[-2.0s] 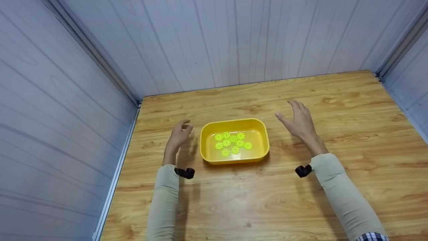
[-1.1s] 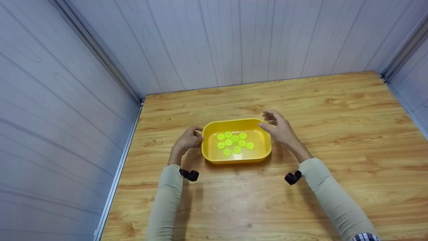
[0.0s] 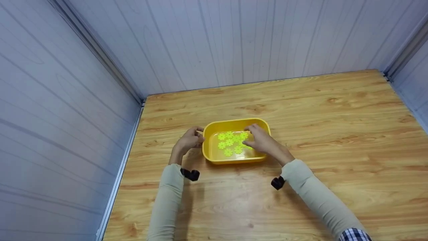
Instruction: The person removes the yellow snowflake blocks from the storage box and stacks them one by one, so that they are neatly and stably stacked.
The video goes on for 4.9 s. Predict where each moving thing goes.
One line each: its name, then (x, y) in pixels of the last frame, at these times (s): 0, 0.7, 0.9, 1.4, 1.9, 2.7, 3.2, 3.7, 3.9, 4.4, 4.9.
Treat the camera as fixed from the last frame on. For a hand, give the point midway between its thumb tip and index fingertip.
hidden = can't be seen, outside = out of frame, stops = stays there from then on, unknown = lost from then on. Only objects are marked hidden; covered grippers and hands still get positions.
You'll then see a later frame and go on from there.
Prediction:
yellow snowflake block: (249, 147) (248, 145) (248, 145) (247, 146) (242, 141) (259, 124) (277, 121) (287, 124) (290, 127) (295, 130) (296, 131)
right hand: (241, 135) (249, 141) (248, 140) (246, 144) (241, 139) (260, 120) (278, 118) (288, 121) (290, 124) (297, 128) (299, 129)

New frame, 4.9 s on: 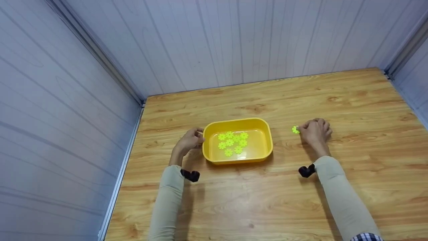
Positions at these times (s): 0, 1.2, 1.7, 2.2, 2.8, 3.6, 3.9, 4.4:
right hand: (299, 128) (283, 115) (264, 115) (248, 122) (240, 135) (241, 141) (241, 142) (237, 140)

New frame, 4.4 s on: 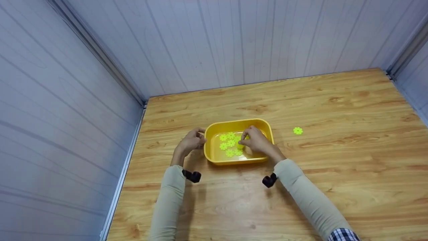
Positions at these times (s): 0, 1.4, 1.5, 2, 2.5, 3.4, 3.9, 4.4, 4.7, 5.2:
yellow snowflake block: (240, 145) (259, 120) (263, 119) (280, 120) (292, 124) (298, 130) stops
right hand: (239, 141) (260, 116) (264, 115) (280, 116) (292, 120) (300, 127) (299, 128) (296, 124) (290, 117) (274, 114)

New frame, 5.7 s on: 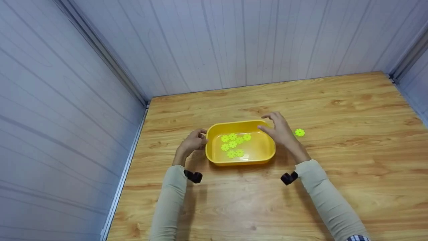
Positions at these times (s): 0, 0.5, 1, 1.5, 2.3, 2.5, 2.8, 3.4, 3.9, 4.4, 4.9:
yellow snowflake block: (239, 153) (239, 153) (239, 153) (239, 153) (238, 152) (238, 152) (237, 153) (237, 144) (246, 133) (266, 125) (281, 125)
right hand: (258, 120) (245, 129) (239, 139) (236, 148) (238, 151) (238, 151) (237, 151) (237, 141) (247, 130) (267, 122) (283, 122)

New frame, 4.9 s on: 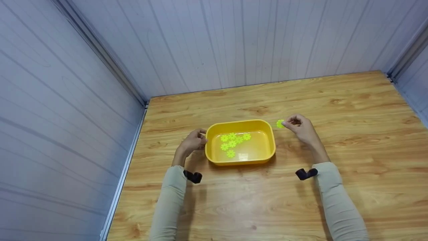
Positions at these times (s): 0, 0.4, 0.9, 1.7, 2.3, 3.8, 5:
yellow snowflake block: (281, 124) (291, 125) (299, 129) stops
right hand: (282, 121) (292, 123) (301, 127) (301, 128) (295, 123) (242, 129) (244, 136)

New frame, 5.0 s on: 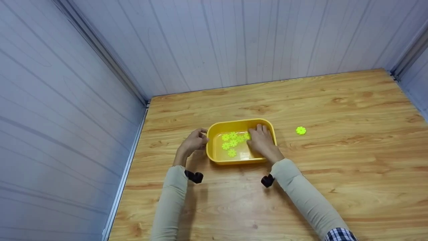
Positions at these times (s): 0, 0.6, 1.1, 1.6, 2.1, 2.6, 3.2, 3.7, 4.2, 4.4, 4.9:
yellow snowflake block: (247, 136) (247, 137) (247, 138) (244, 140) (241, 135) (249, 127) (264, 120) (276, 118) (290, 120) (295, 122) (301, 127)
right hand: (245, 135) (247, 138) (246, 138) (242, 137) (242, 132) (250, 124) (266, 117) (277, 116) (292, 118) (298, 120) (304, 125)

